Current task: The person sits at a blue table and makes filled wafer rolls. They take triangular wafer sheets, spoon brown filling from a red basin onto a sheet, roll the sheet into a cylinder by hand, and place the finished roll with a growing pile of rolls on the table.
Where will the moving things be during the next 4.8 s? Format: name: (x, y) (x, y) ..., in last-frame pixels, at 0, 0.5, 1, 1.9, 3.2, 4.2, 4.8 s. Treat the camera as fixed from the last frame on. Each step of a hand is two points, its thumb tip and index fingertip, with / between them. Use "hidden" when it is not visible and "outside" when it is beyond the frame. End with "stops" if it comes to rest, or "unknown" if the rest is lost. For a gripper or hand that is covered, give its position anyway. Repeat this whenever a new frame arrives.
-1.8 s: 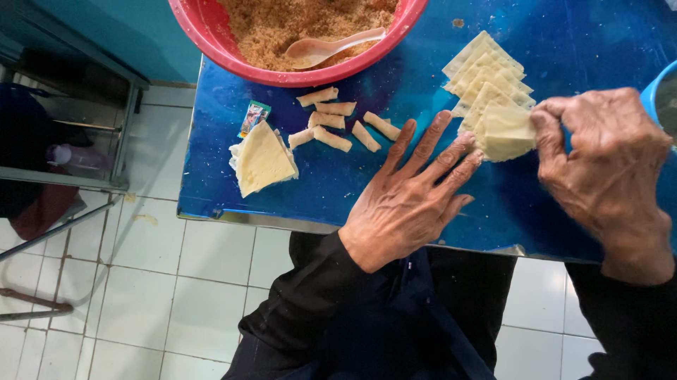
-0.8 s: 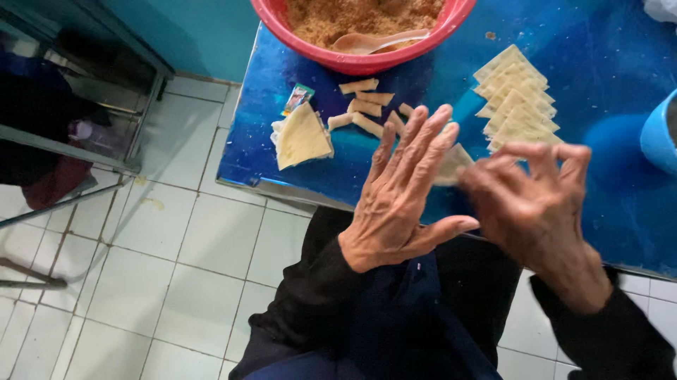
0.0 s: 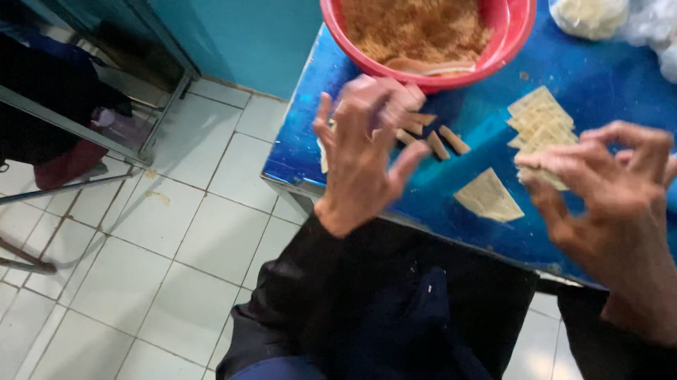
pale plastic spoon: (425, 68) (429, 73) (435, 81) (465, 47) (522, 185) (512, 200) (529, 204)
red basin of brown filling: (427, 21) (428, 13) (448, 22) (445, 26) (420, 61) stops
left hand: (429, 150)/(411, 100) (394, 72)/(337, 24) (405, 90)/(346, 31) (407, 88)/(345, 38) (452, 214)/(445, 193) (454, 211)/(454, 198) (462, 207)/(468, 198)
right hand: (528, 180)/(528, 165) (477, 67)/(481, 53) (472, 90)/(488, 71) (525, 30)/(510, 42) (577, 197)/(573, 197) (569, 230)/(568, 220) (587, 234)/(585, 225)

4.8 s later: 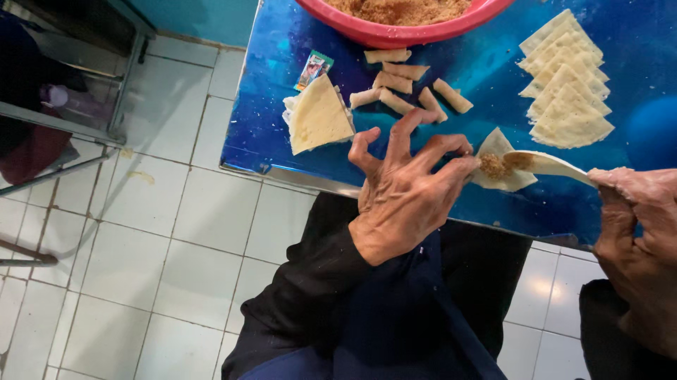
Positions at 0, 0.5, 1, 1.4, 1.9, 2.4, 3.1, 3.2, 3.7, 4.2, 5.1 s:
triangular wafer sheet: (499, 165) (499, 165) (500, 165) (502, 165) (496, 162) (496, 160) (496, 155) (498, 155) (498, 151) (496, 154) (502, 143)
pale plastic spoon: (542, 164) (565, 14) (400, 11) stops
left hand: (463, 175)/(471, 166) (464, 172)/(471, 150) (469, 171)/(478, 149) (471, 175)/(482, 152) (475, 175)/(491, 140) (474, 171)/(481, 166) (482, 153)/(490, 144) (477, 151)/(490, 149) (485, 162)/(486, 151) (476, 151)/(491, 141) (479, 150)/(493, 140)
right hand: (608, 192)/(606, 181) (610, 72)/(612, 51) (542, 155)/(543, 127) (540, 191)/(552, 178) (508, 181)/(519, 161) (499, 199)/(505, 169) (508, 164)/(511, 148) (511, 168)/(514, 150) (503, 179)/(507, 158) (499, 173)/(505, 152) (512, 162)/(522, 151)

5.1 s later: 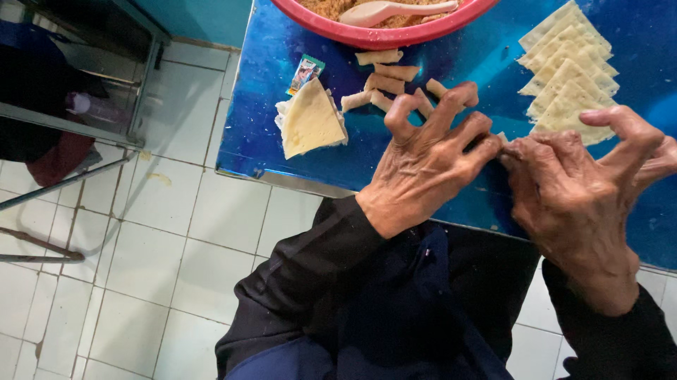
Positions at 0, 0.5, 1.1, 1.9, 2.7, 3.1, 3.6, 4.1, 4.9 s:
triangular wafer sheet: (501, 144) (501, 135) (469, 112) (420, 77) stops
triangular wafer sheet: (571, 114) (571, 114) (567, 116) (564, 118) (578, 100) (660, 13) (493, 145) (491, 162) (491, 162)
pale plastic spoon: (387, 12) (387, 12) (387, 12) (387, 12) (387, 12) (387, 12) (387, 12) (387, 12) (407, 5)
left hand: (478, 150)/(493, 140) (458, 128)/(501, 92) (374, 116)/(354, 69) (496, 156)/(523, 129) (501, 145)/(532, 117) (497, 150)/(525, 125) (450, 154)/(472, 142) (459, 181)/(452, 169) (473, 190)/(470, 158)
right hand: (516, 162)/(526, 150) (514, 170)/(517, 137) (492, 95)/(508, 75) (574, 144)/(594, 128) (611, 103)/(624, 102) (658, 28)/(659, 31) (500, 170)/(514, 161) (539, 30)/(541, 21) (443, 18)/outside

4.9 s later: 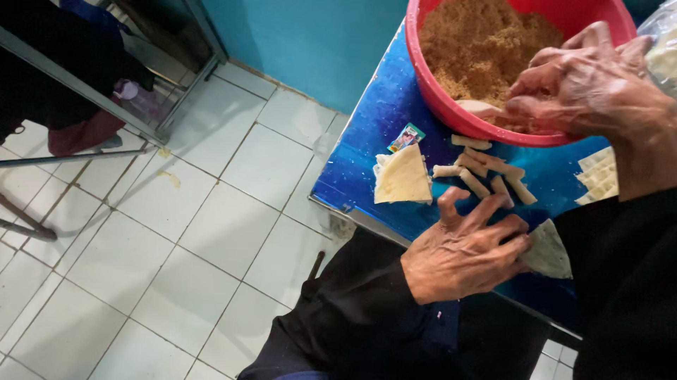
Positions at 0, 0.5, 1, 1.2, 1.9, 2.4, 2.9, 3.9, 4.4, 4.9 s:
pale plastic spoon: (489, 109) (493, 102) (501, 93) (510, 78) (591, 211) (580, 253) (577, 254) (579, 257) (577, 254) (636, 160)
left hand: (521, 271)/(525, 243) (519, 271)/(532, 242) (520, 271)/(528, 242) (519, 271)/(531, 242) (505, 260)/(508, 235) (507, 258)/(506, 236) (505, 259)/(505, 238) (505, 261)/(505, 237) (506, 258)/(505, 236) (506, 258)/(510, 232)
right hand: (506, 124)/(518, 102) (528, 94)/(529, 87) (537, 74)/(534, 77) (553, 59)/(543, 67) (643, 216)/(631, 211) (619, 266)/(616, 260) (614, 275)/(617, 265) (621, 280)/(623, 277) (622, 282)/(623, 275) (642, 205)/(640, 192)

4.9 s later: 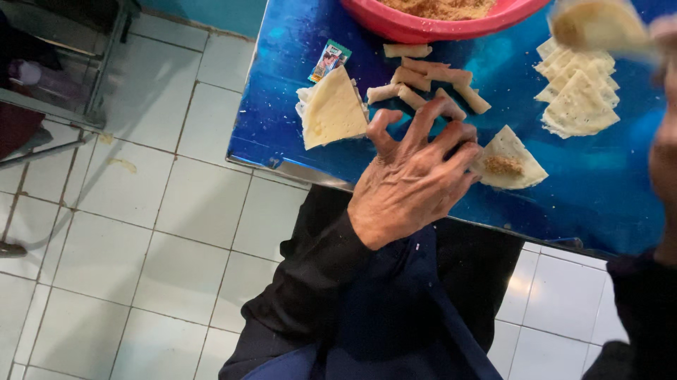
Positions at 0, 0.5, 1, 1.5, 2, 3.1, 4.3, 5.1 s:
triangular wafer sheet: (507, 163) (507, 163) (507, 163) (500, 149) (501, 149) (503, 161) (504, 160) (505, 149)
pale plastic spoon: (603, 28) (450, 5) stops
left hand: (469, 179)/(469, 150) (467, 184)/(460, 160) (459, 185)/(450, 163) (441, 189)/(456, 149) (461, 191)/(465, 155) (487, 169)/(488, 160) (477, 174)/(486, 166) (498, 166)/(499, 153)
right hand: (612, 87)/(609, 71) (582, 101)/(574, 72) (554, 66)/(540, 25) (473, 183)/(472, 167) (472, 166)/(484, 156) (532, 197)/(546, 191) (511, 180)/(513, 166) (517, 170)/(518, 150)

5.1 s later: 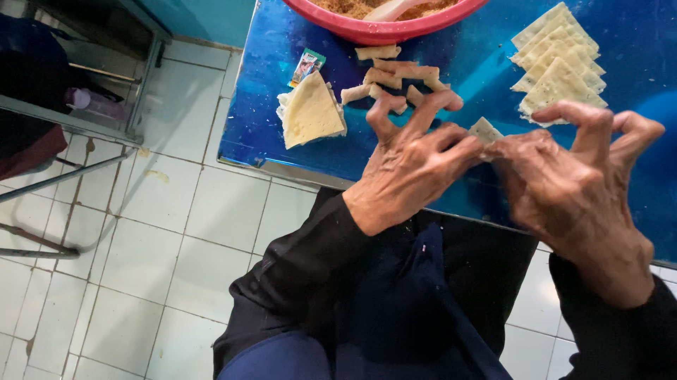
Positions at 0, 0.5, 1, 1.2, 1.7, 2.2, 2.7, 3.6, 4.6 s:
triangular wafer sheet: (486, 141) (485, 140) (483, 134) (489, 139) (486, 128) (489, 127) (485, 102) hidden hidden
triangular wafer sheet: (562, 90) (562, 90) (562, 90) (562, 90) (562, 90) (562, 90) (562, 90) (562, 90) (608, 66)
left hand: (479, 158)/(478, 145) (465, 155)/(477, 140) (463, 152)/(471, 136) (462, 146)/(481, 127) (469, 134)/(479, 123) (468, 129)/(479, 108) (335, 92)/(321, 47) (378, 119)/(379, 83) (480, 112)/(562, 72)
right hand: (505, 162)/(504, 142) (499, 151)/(500, 136) (490, 157)/(500, 135) (493, 155)/(502, 133) (500, 146)/(510, 134) (509, 143)/(506, 125) (505, 124)/(512, 98) (581, 138)/(590, 120) (620, 66)/(627, 65)

